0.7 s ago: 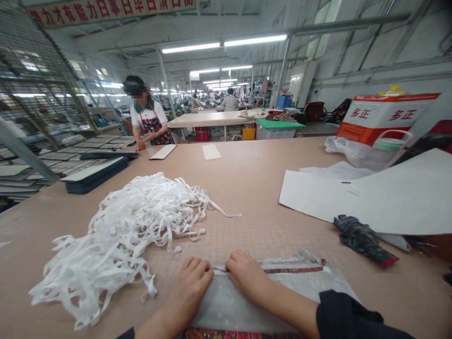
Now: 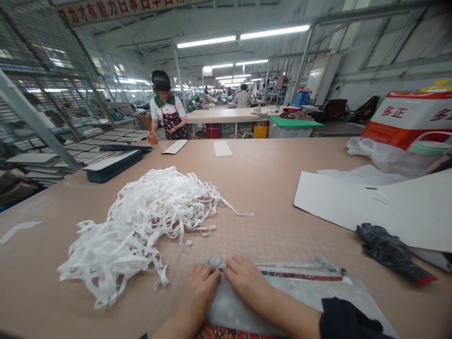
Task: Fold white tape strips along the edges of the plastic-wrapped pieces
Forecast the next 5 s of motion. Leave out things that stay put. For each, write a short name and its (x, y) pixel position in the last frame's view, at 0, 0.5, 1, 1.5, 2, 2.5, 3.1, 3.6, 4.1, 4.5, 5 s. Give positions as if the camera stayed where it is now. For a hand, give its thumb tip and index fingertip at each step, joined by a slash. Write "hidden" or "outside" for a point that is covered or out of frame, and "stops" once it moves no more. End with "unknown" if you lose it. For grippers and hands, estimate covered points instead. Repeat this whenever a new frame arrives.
patterned fabric piece with gray backing: (279, 309) (274, 308) (276, 309) (275, 309) (274, 308) (275, 308) (276, 307) (267, 330) hidden hidden hidden
patterned fabric piece with gray backing: hidden hidden hidden hidden hidden hidden hidden (268, 295) (273, 303) (279, 299) (278, 298)
left hand: (216, 278)/(221, 279) (213, 280)/(221, 273) (209, 277)/(212, 269) (209, 274)/(211, 277) (210, 280)/(217, 274) (210, 279)/(218, 271) (211, 274)/(219, 272) (228, 329)/(236, 336) unknown
right hand: (227, 278)/(227, 278) (267, 286)/(260, 283) (241, 271)/(237, 271) (223, 264)/(213, 260) (218, 262)/(215, 268) (218, 261)/(213, 260) (243, 269)/(238, 269) (294, 314)/(286, 306) (266, 279)/(261, 279) (273, 298)/(264, 289) (324, 257)/(319, 262)

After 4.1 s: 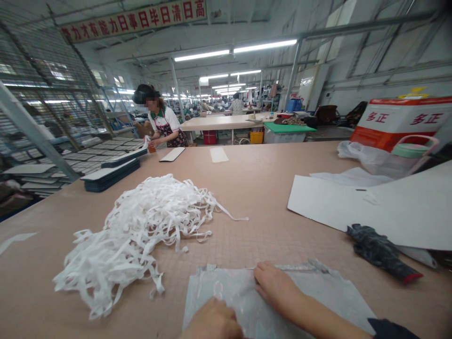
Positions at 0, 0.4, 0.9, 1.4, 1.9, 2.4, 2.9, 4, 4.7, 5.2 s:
patterned fabric piece with gray backing: (268, 307) (272, 302) (272, 301) (264, 295) (269, 299) stops
white tape strip: (222, 208) (222, 208) (222, 208) (222, 209) (226, 234) (230, 195) (265, 219) (273, 289) (261, 279) (259, 273)
right hand: (261, 283)/(256, 283) (266, 300)/(258, 292) (316, 258)/(311, 263) (245, 230)/(243, 233) (253, 252)/(255, 258) (260, 194)/(259, 195) (280, 253)/(273, 249) (305, 321)/(284, 305) (311, 281)/(315, 295) (305, 276)/(307, 284)

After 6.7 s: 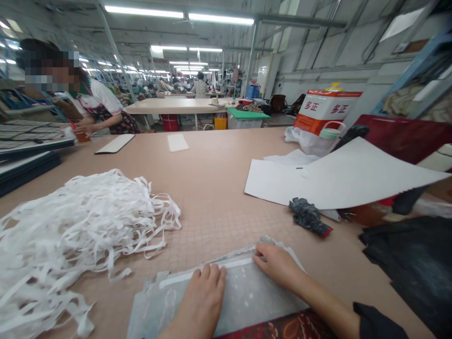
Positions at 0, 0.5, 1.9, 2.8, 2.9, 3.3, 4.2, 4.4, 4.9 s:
patterned fabric piece with gray backing: (222, 299) (222, 299) (252, 283) (274, 276) (276, 277) (278, 277) (272, 272) stops
white tape strip: (210, 268) (227, 262) (231, 261) (235, 257) stops
left hand: (208, 286)/(220, 270) (219, 278)/(232, 266) (196, 273)/(206, 273) (275, 248)/(275, 243) (276, 247)/(275, 245) (279, 247)/(277, 248) (272, 251)/(279, 245) stops
right hand: (257, 256)/(259, 261) (285, 249)/(285, 252) (293, 250)/(288, 252) (293, 250)/(289, 250) (293, 249)/(289, 250) (292, 247)/(289, 242) (285, 241)/(283, 242) (284, 240)/(281, 240) (280, 237)/(278, 237)

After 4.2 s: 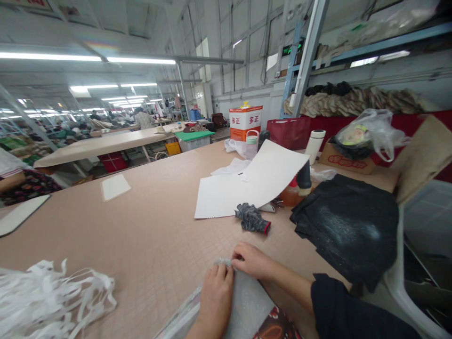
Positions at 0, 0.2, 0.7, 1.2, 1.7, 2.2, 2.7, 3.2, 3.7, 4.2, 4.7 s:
patterned fabric piece with gray backing: (222, 313) (222, 314) (222, 315) (221, 320) outside outside outside outside outside outside outside
white tape strip: (189, 313) (189, 313) (188, 317) (183, 320) outside outside hidden hidden hidden hidden hidden
left hand: (227, 281)/(232, 269) (227, 282)/(233, 268) (227, 281)/(234, 268) (223, 280)/(228, 281) (195, 322)/(200, 321) outside outside outside outside outside outside
right hand: (235, 262)/(234, 264) (235, 261)/(233, 263) (232, 259)/(230, 260) (236, 270)/(228, 276) (239, 290)/(228, 288) (195, 332)/(186, 335) (209, 312)/(201, 323) outside outside outside outside

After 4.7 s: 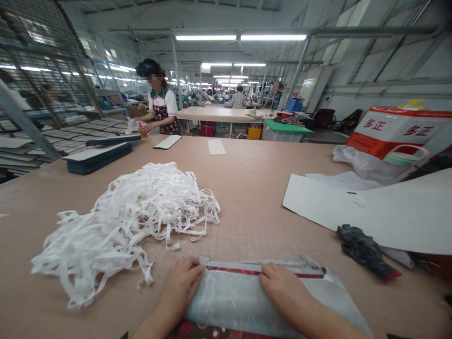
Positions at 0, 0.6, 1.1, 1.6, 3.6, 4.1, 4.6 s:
patterned fabric piece with gray backing: (263, 303) (259, 303) (259, 307) (259, 305) outside hidden hidden
patterned fabric piece with gray backing: hidden hidden hidden hidden (263, 294) (257, 296) (260, 280)
left hand: (199, 274)/(205, 272) (197, 268)/(197, 257) (201, 272)/(205, 272) (199, 275)/(206, 270) unknown
right hand: (267, 282)/(262, 286) (221, 271)/(213, 267) (208, 260)/(202, 264) (205, 258)/(203, 263) (329, 310)/(317, 303) (244, 261)/(239, 259) (213, 223)/(212, 225)

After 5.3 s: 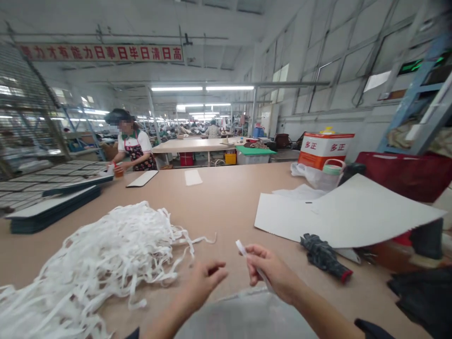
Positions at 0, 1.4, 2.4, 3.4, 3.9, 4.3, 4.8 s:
white tape strip: (260, 271) (226, 309) (229, 310) (227, 305) (228, 302) (226, 301) (241, 296)
left hand: (224, 269)/(226, 266) (173, 320)/(172, 325) (171, 323)/(176, 319) (174, 338)/(186, 319) (193, 323)/(204, 311) (249, 318)/(256, 312) (245, 316)/(255, 311)
right hand: (243, 257)/(240, 256) (270, 295)/(262, 294) (272, 299)/(276, 312) (275, 292)/(279, 303) (275, 292)/(278, 301) (280, 292)/(282, 296) (303, 287)/(301, 289)

